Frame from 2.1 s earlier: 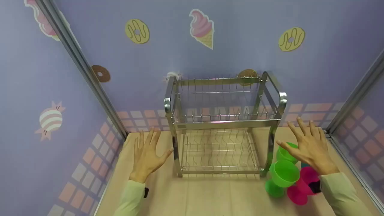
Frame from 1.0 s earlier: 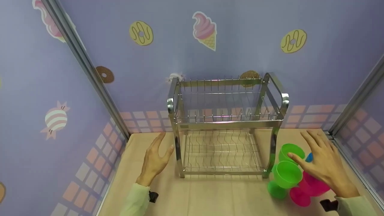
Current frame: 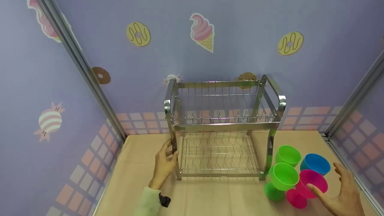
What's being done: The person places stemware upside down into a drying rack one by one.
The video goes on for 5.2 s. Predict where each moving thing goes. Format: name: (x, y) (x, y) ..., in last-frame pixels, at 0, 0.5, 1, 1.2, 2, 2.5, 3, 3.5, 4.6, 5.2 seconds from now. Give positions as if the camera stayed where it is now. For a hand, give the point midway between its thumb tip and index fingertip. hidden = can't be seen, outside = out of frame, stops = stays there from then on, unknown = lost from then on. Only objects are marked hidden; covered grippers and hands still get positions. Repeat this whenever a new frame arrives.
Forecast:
pink plastic goblet: (307, 188) (307, 188) (307, 188) (307, 188) (309, 188) (317, 182) (310, 170) (285, 161) (256, 161) (244, 164)
left hand: (173, 143) (173, 143) (174, 143) (174, 143) (173, 144) (173, 143) (172, 143) (181, 147) (211, 156) (219, 158)
right hand: (317, 170) (317, 179) (309, 183) (306, 182) (309, 182) (314, 179) (306, 170) (282, 160) (249, 161) (238, 163)

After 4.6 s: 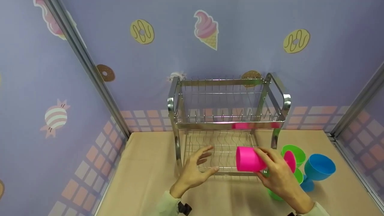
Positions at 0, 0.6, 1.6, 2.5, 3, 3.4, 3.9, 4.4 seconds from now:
pink plastic goblet: (259, 160) (247, 163) (241, 163) (239, 156) (241, 157) (242, 156) (244, 156) (247, 155)
left hand: (214, 154) (222, 157) (223, 158) (218, 153) (220, 155) (222, 155) (217, 154) (185, 147)
right hand: (252, 160) (240, 161) (236, 163) (244, 163) (240, 156) (241, 154) (243, 153) (245, 151)

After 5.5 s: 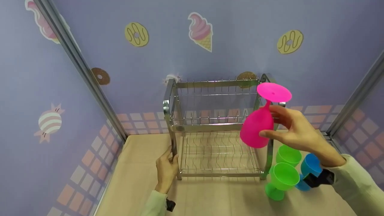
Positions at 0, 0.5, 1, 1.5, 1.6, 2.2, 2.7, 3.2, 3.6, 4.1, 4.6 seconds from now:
pink plastic goblet: (262, 119) (266, 99) (262, 86) (259, 83) (259, 83) (257, 86) stops
right hand: (258, 120) (260, 100) (257, 85) (254, 82) (254, 82) (252, 85) (253, 85) (256, 86) (264, 90) (282, 112) (289, 138)

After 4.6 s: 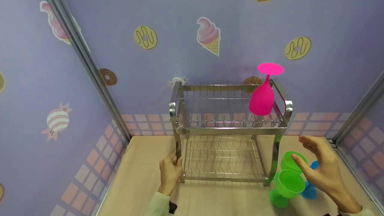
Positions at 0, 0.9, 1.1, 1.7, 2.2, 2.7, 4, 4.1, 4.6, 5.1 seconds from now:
green plastic goblet: (287, 188) (287, 188) (287, 188) (287, 188) (287, 189) (287, 189) (286, 182) (285, 180) (276, 171) (269, 169)
left hand: (179, 152) (179, 151) (179, 152) (178, 151) (178, 152) (179, 152) (177, 152) (178, 153) (194, 159) (212, 162)
right hand: (295, 144) (298, 175) (297, 178) (293, 180) (284, 184) (283, 185) (283, 178) (282, 177) (274, 170) (263, 168)

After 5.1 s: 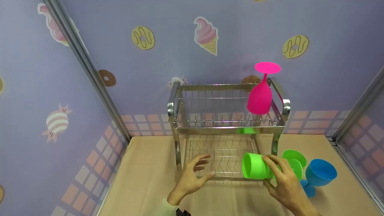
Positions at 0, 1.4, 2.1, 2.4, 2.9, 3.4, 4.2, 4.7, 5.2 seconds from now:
green plastic goblet: (266, 168) (246, 170) (241, 167) (242, 166) (245, 167) (246, 167) (252, 154) (250, 140) (248, 126)
left hand: (210, 162) (226, 164) (219, 164) (219, 164) (223, 165) (223, 164) (180, 152) stops
right hand: (261, 167) (240, 167) (243, 176) (246, 171) (246, 164) (244, 163) (247, 151) (245, 139) (244, 128)

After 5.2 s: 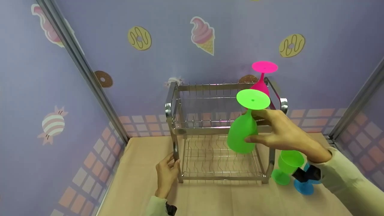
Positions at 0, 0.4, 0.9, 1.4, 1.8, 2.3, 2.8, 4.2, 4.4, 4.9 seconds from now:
green plastic goblet: (245, 125) (244, 114) (242, 98) (237, 87) (235, 86) (233, 90) stops
right hand: (242, 128) (241, 119) (239, 101) (234, 89) (231, 88) (230, 91) (231, 93) (243, 95) (251, 100) (275, 123)

